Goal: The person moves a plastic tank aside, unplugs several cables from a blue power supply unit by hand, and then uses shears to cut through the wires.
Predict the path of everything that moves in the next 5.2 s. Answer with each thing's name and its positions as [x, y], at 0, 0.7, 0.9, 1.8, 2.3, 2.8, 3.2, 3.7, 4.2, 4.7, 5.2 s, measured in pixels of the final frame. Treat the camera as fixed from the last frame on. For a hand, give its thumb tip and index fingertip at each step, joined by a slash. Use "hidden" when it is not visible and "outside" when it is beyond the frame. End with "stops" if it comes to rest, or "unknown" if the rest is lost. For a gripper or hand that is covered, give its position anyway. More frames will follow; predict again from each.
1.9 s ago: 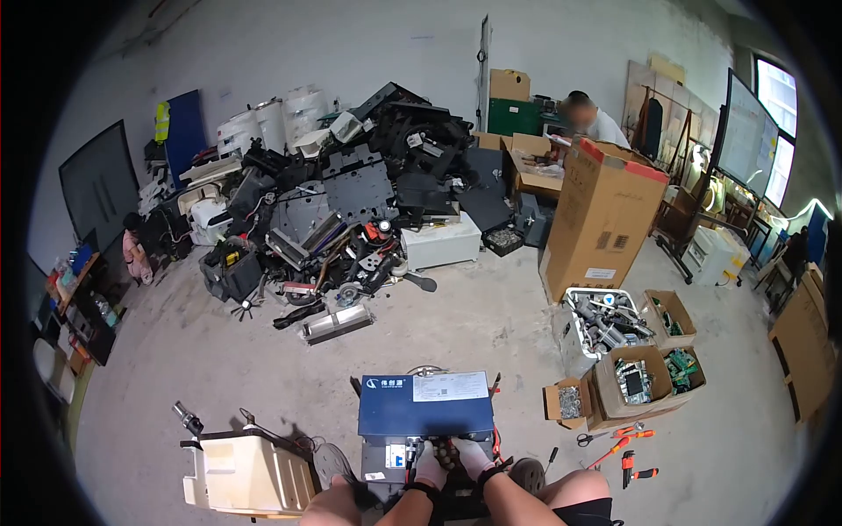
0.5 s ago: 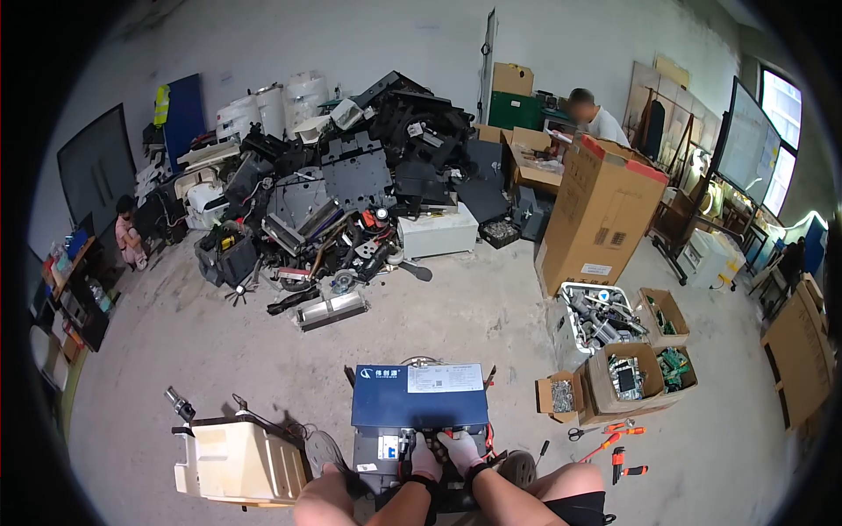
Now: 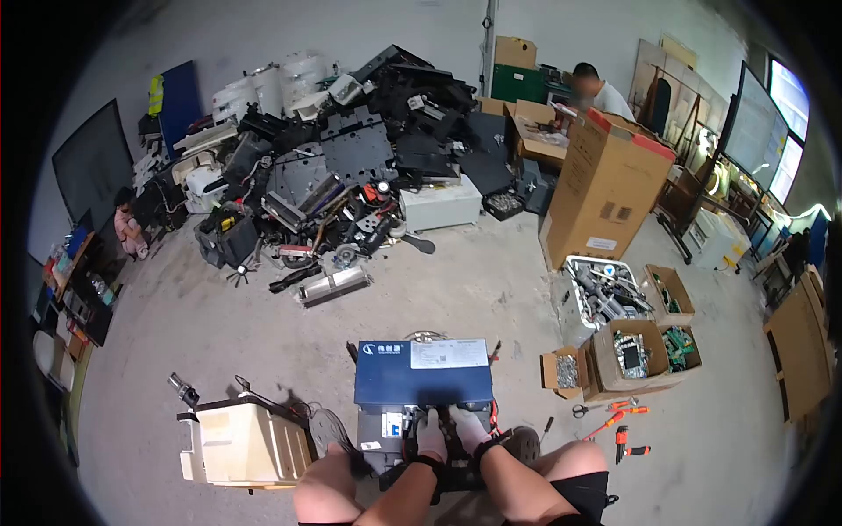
red cable with orange connector: [453, 412] [450, 414] [449, 415] [449, 413] [452, 414] [454, 415] [456, 416] [444, 429] stops

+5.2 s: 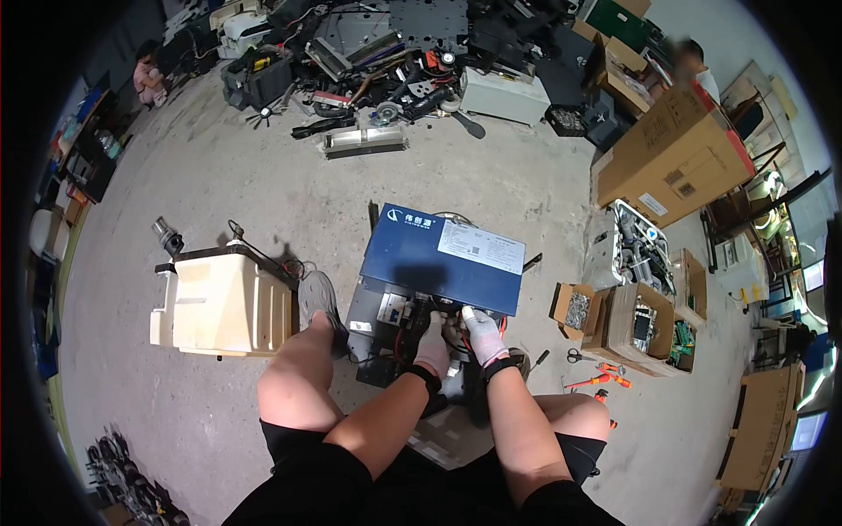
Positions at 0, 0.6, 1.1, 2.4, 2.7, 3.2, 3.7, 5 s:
red cable with orange connector: [464, 334] [464, 317] [461, 319] [455, 333] [454, 328] [453, 320] hidden [458, 316]
left hand: [433, 313]/[453, 317] [445, 313]/[452, 324] [452, 308]/[442, 319] [434, 310]/[446, 322] [442, 309]/[448, 321] [457, 324]/[438, 313] [459, 311]/[461, 319] [463, 316]/[472, 325]
right hand: [465, 307]/[458, 319] [460, 320]/[461, 332] [453, 324]/[465, 332] [463, 308]/[454, 313] [458, 312]/[457, 315] [477, 313]/[470, 314] [468, 308]/[460, 312] [470, 291]/[497, 270]

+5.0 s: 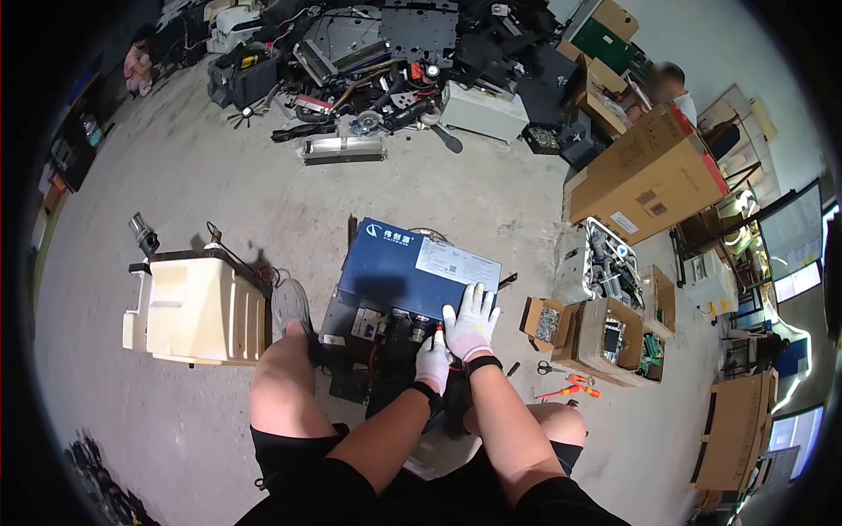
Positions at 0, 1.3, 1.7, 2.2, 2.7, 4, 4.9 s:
left hand: [440, 329]/[449, 338] [428, 340]/[442, 351] [425, 343]/[439, 350] [433, 340]/[445, 350] [427, 341]/[439, 349] [427, 345]/[444, 351] [447, 371]/[433, 342]

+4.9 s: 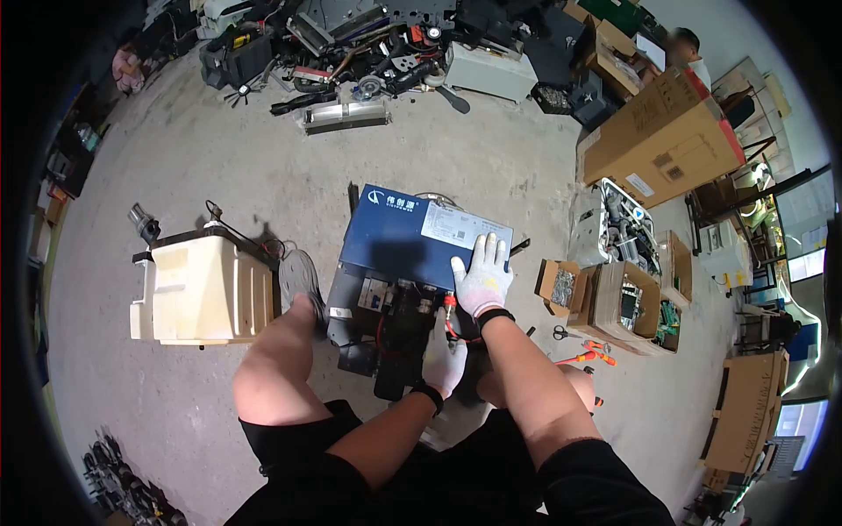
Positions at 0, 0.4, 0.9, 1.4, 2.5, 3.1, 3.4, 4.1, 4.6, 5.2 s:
left hand: [459, 338]/[443, 308] [456, 352]/[449, 352] [454, 319]/[442, 318] [453, 311]/[452, 325] [426, 320]/[419, 317] [435, 338]/[416, 312] [441, 336]/[435, 327] [426, 299]/[422, 300] [419, 293]/[433, 306] [423, 291]/[434, 304]

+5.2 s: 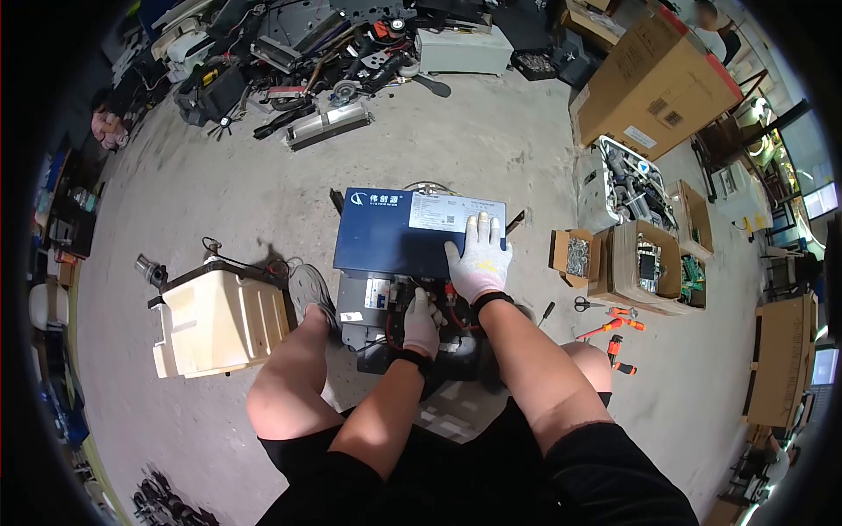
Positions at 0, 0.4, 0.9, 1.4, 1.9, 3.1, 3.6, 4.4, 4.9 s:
red cable with orange connector: [451, 299] [451, 299] [451, 299] [451, 299] hidden [500, 293] [520, 291] [538, 298] [535, 295]
cable with black metal connector: [429, 295] [429, 291] [431, 291] [430, 319] hidden hidden hidden hidden [558, 286]
left hand: [420, 287]/[434, 297] [430, 282]/[438, 287] [435, 284]/[435, 293] [444, 320]/[431, 313] [449, 270]/[457, 276] [475, 321]/[473, 321] [520, 277]/[515, 272] [528, 299]/[533, 295] [537, 289]/[535, 294]
right hand: [453, 245]/[478, 217] [453, 246]/[478, 217] [455, 243]/[477, 215] [454, 233]/[477, 207] [455, 231]/[476, 205] [560, 294]/[552, 289] [516, 285]/[518, 296] [552, 281]/[537, 275] [580, 297]/[582, 296]

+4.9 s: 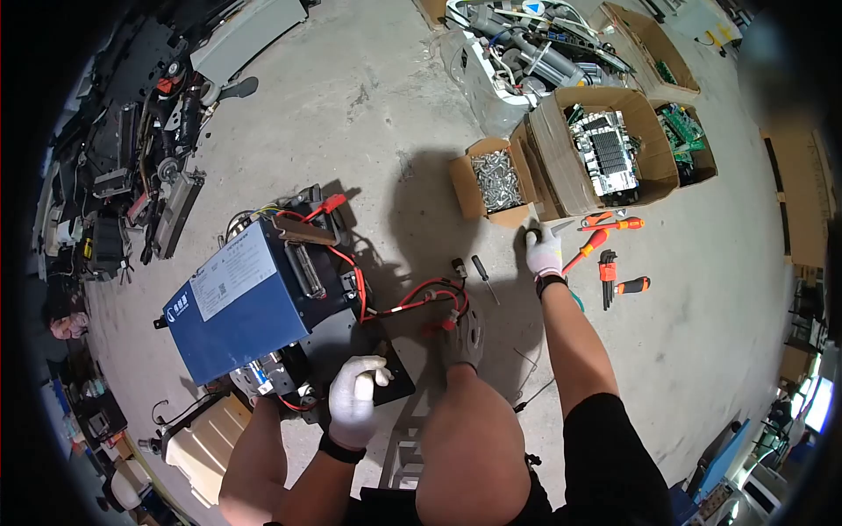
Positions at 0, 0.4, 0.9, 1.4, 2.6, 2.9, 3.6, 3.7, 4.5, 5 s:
black-handled shears: [547, 230] [536, 258] [526, 270] [463, 343] [467, 317] [462, 331] [466, 338] [466, 339] [459, 346] [443, 353]
cable with black metal connector: [458, 267] [458, 267] [458, 267] [458, 267] [465, 265] [451, 274] [443, 279] [451, 281] stops
left hand: [363, 374]/[377, 366] [354, 352]/[356, 337] [370, 355]/[350, 321] [372, 353]/[350, 322] [385, 332]/[394, 306] [403, 329]/[404, 308] [403, 334]/[403, 332] [403, 337]/[402, 334] [398, 324]/[402, 324] [398, 323]/[401, 319]
right hand: [524, 237]/[529, 231] [526, 264]/[537, 262] [531, 287]/[535, 280] [480, 353]/[473, 342] [483, 322]/[480, 312] [482, 336]/[475, 323] [481, 343]/[478, 337] [479, 343]/[477, 337] [472, 356]/[471, 363] [449, 372]/[458, 369]

